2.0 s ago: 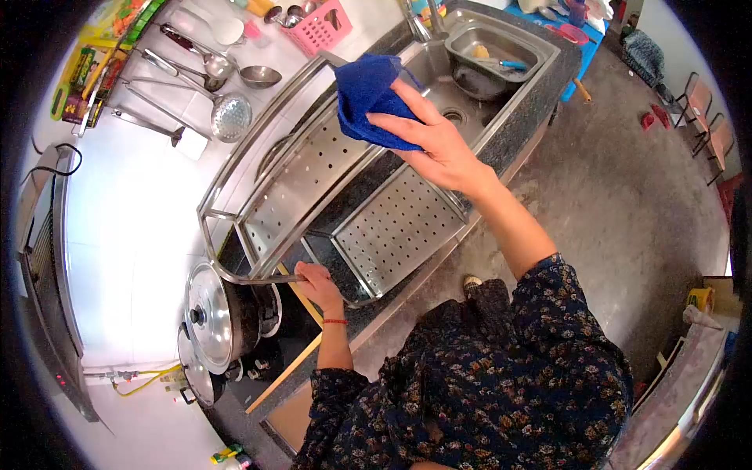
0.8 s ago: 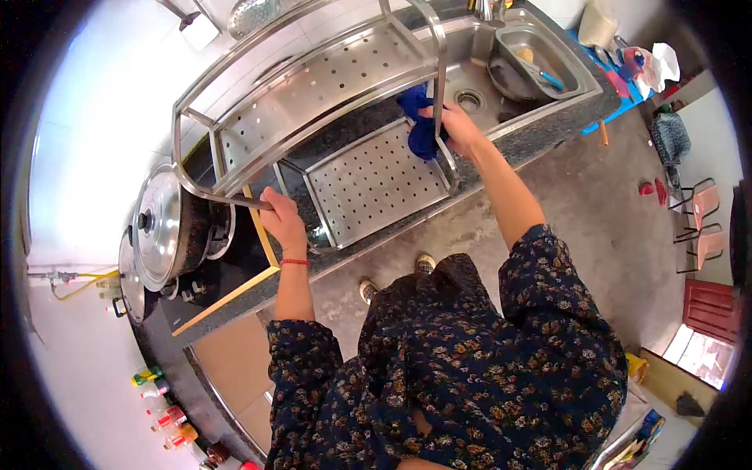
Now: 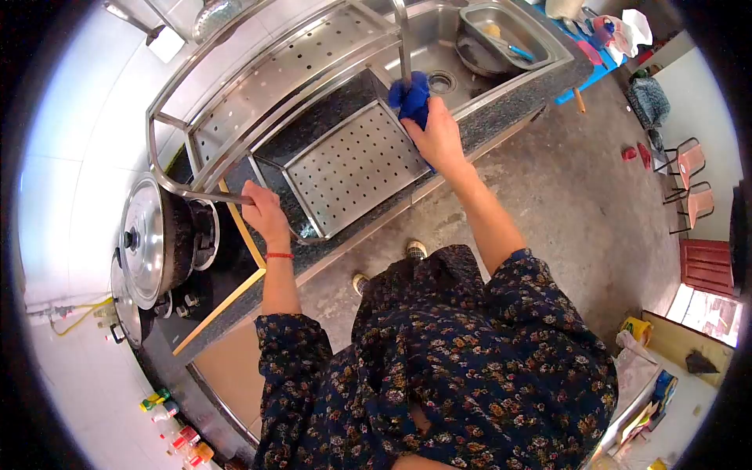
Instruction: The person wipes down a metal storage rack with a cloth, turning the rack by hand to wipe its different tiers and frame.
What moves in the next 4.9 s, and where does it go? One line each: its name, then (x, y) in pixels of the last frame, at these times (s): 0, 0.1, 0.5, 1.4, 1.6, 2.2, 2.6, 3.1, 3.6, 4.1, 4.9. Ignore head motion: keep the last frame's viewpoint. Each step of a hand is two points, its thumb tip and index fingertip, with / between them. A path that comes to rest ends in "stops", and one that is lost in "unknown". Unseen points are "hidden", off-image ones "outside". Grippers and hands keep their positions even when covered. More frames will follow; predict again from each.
stainless steel two-tier rack: (308, 117) (306, 119) (308, 115) (315, 115) (312, 118) (325, 120) (337, 121) (337, 112) (331, 110) (320, 124) (316, 132)
blue cloth: (411, 100) (409, 102) (437, 143) (286, 172) (297, 174) (336, 179) (343, 211) (419, 121) (326, 173) (335, 156) (431, 167)
left hand: (247, 182)/(262, 198) (247, 182)/(262, 198) (247, 185)/(262, 201) (224, 170)/(254, 184) (238, 169)/(261, 183) (247, 160)/(272, 177) (255, 149)/(278, 171) (256, 149)/(281, 183) (240, 177)/(268, 196) (233, 183)/(264, 194) (229, 179)/(261, 192)
right hand: (405, 122)/(424, 107) (406, 121)/(425, 106) (426, 162)/(440, 142) (271, 183)/(287, 161) (265, 180)/(276, 157) (329, 200)/(330, 177) (341, 231)/(343, 214) (409, 139)/(424, 116) (339, 208)/(339, 190) (335, 166)/(335, 153) (420, 176)/(429, 173)

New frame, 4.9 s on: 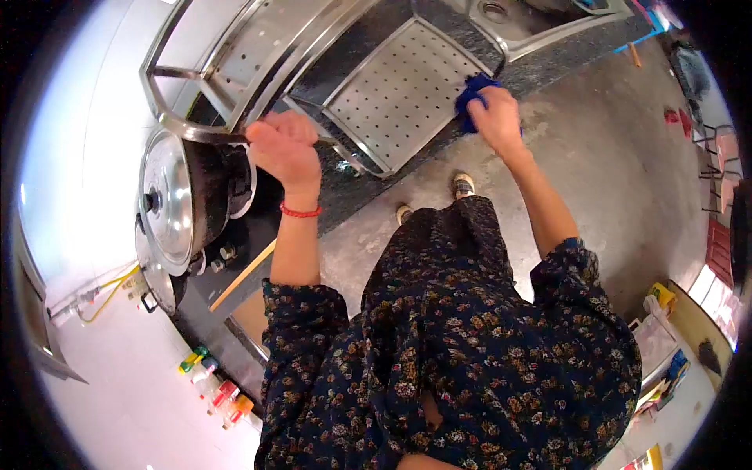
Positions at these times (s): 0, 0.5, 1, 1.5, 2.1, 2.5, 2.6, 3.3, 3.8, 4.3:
stainless steel two-tier rack: (341, 65) (362, 50) (352, 41) (349, 50) (344, 61) (329, 73) (333, 67) (336, 75) (283, 98) (315, 99)
blue cloth: (472, 101) (409, 154) (451, 109) (464, 111) (406, 177) (462, 139) (387, 169) (479, 122) (461, 139) (462, 147)
left hand: (239, 130)/(281, 138) (238, 128)/(276, 142) (241, 130)/(278, 146) (247, 129)/(282, 147) (247, 129)/(281, 147) (251, 136)/(286, 149) (253, 135)/(286, 151) (195, 132)/(235, 147) (166, 172)/(204, 173) (215, 149)/(249, 148)
right hand: (461, 111)/(470, 108) (395, 189)/(397, 158) (429, 144)/(434, 119) (461, 102)/(468, 99) (430, 156)/(431, 147) (414, 158)/(415, 152) (392, 179)/(392, 170) (497, 77)/(484, 90) (475, 80)/(468, 99) (420, 144)/(461, 147)

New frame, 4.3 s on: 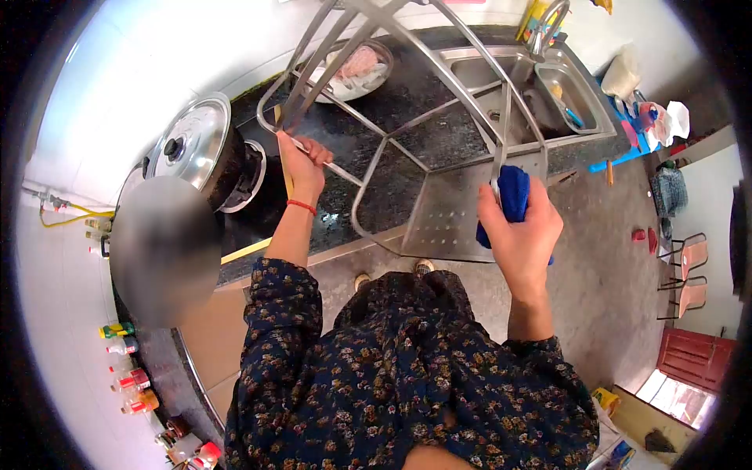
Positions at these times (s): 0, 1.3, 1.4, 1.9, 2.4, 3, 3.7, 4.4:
stainless steel two-tier rack: (405, 135) (394, 132) (391, 134) (376, 159) (361, 164) (373, 167) (363, 177) (364, 165)
blue cloth: (509, 197) (479, 198) (490, 171) (578, 109) (421, 137) (501, 135) (429, 192) (449, 180)
left hand: (276, 133)/(306, 149) (391, 168)/(390, 136) (388, 173)/(388, 137) (324, 171)/(338, 164) (324, 166)/(323, 180) (333, 148)/(306, 189) (318, 146)/(287, 190) (343, 133)/(308, 174)
right hand: (484, 188)/(507, 198) (481, 192)/(475, 164) (487, 152)/(482, 122) (570, 84)/(559, 70) (428, 111)/(410, 96) (528, 123)/(500, 107) (437, 183)/(426, 180) (410, 232)/(406, 204)

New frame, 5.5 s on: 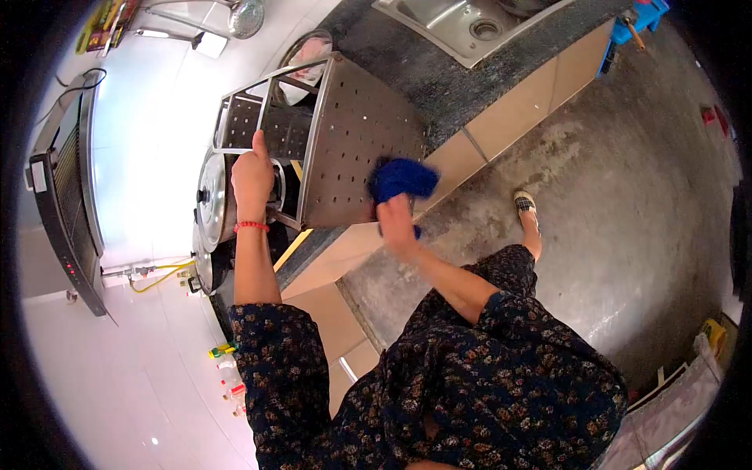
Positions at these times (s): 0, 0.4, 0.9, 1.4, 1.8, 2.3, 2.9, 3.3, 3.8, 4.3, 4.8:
stainless steel two-tier rack: (320, 141) (314, 144) (316, 140) (297, 138) (305, 143) (295, 188) (329, 179) (342, 142) (345, 119) (321, 144) (328, 137)
blue cloth: (403, 183) (373, 87) (429, 182) (327, 189) (390, 195) (430, 197) (431, 145) (447, 162) (391, 156) (330, 153) (347, 147)
left hand: (260, 133)/(262, 169) (260, 135)/(261, 170) (263, 136)/(261, 166) (264, 136)/(264, 158) (263, 135)/(264, 161) (269, 193)/(276, 221) (305, 235)/(275, 258) (343, 220)/(314, 220) (360, 215)/(352, 225) (367, 230)/(362, 239) (363, 227)/(365, 242)
right hand: (376, 206)/(379, 201) (336, 138)/(337, 128) (399, 200)/(404, 194) (296, 246)/(297, 213) (371, 227)/(374, 210) (442, 156)/(420, 160) (429, 159)/(425, 156) (432, 150)/(430, 142) (400, 103)/(395, 100) (318, 155)/(314, 156) (349, 135)/(330, 132)

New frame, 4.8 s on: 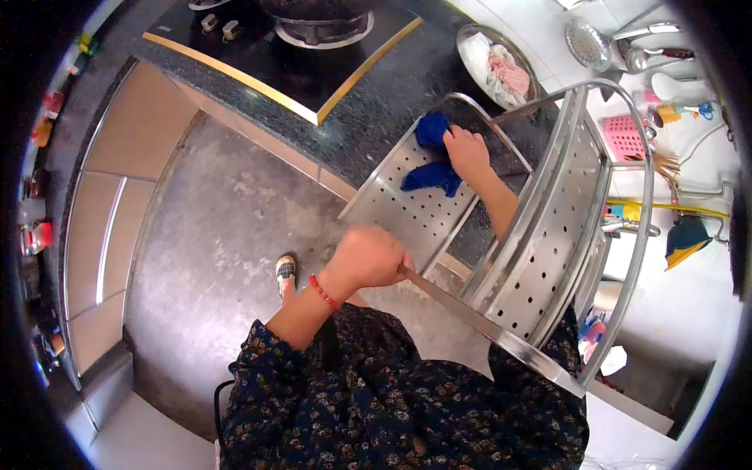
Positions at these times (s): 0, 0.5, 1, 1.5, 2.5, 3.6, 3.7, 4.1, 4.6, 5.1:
stainless steel two-tier rack: (505, 223) (510, 235) (509, 225) (513, 220) (516, 223) (494, 226) (482, 227) (107, 263) hidden hidden
blue cloth: (432, 153) (438, 151) (403, 139) (462, 159) (444, 178) hidden hidden hidden hidden hidden
left hand: (405, 257)/(385, 260) (404, 259)/(388, 260) (404, 264)/(387, 263) (409, 258)/(390, 259) (413, 262)/(398, 261) (398, 283)/(381, 274) (375, 302)/(355, 292) (189, 360)/(181, 341) unknown
right hand: (448, 157)/(449, 132) (448, 167)/(445, 137) (427, 137)/(428, 129) (467, 103)/(469, 101) (458, 161)/(448, 147) (564, 254)/(562, 220) (542, 269)/(550, 218) (104, 290)/(100, 187) unknown

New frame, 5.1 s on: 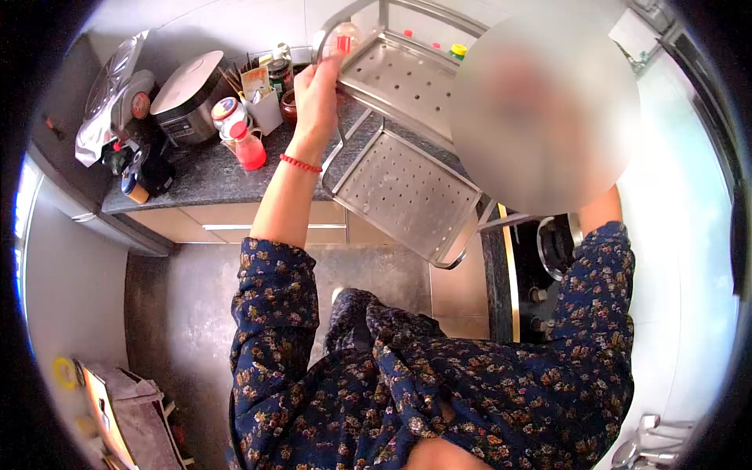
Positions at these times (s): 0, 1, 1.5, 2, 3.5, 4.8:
stainless steel two-tier rack: (423, 141) (429, 93) (442, 89) (445, 84) (461, 96) (441, 89)
blue cloth: hidden (525, 155) (433, 145) (391, 159) (407, 163) (392, 171)
left hand: (338, 47)/(337, 70) (364, 46)/(369, 51) (383, 55)/(385, 67) (394, 56)/(393, 70) (408, 63)/(405, 82) (398, 58)/(400, 81)
right hand: (503, 78)/(494, 78) (552, 127)/(553, 122) (445, 131)/(448, 122) (391, 178)/(389, 162) (411, 173)/(409, 167) (406, 181)/(396, 174)

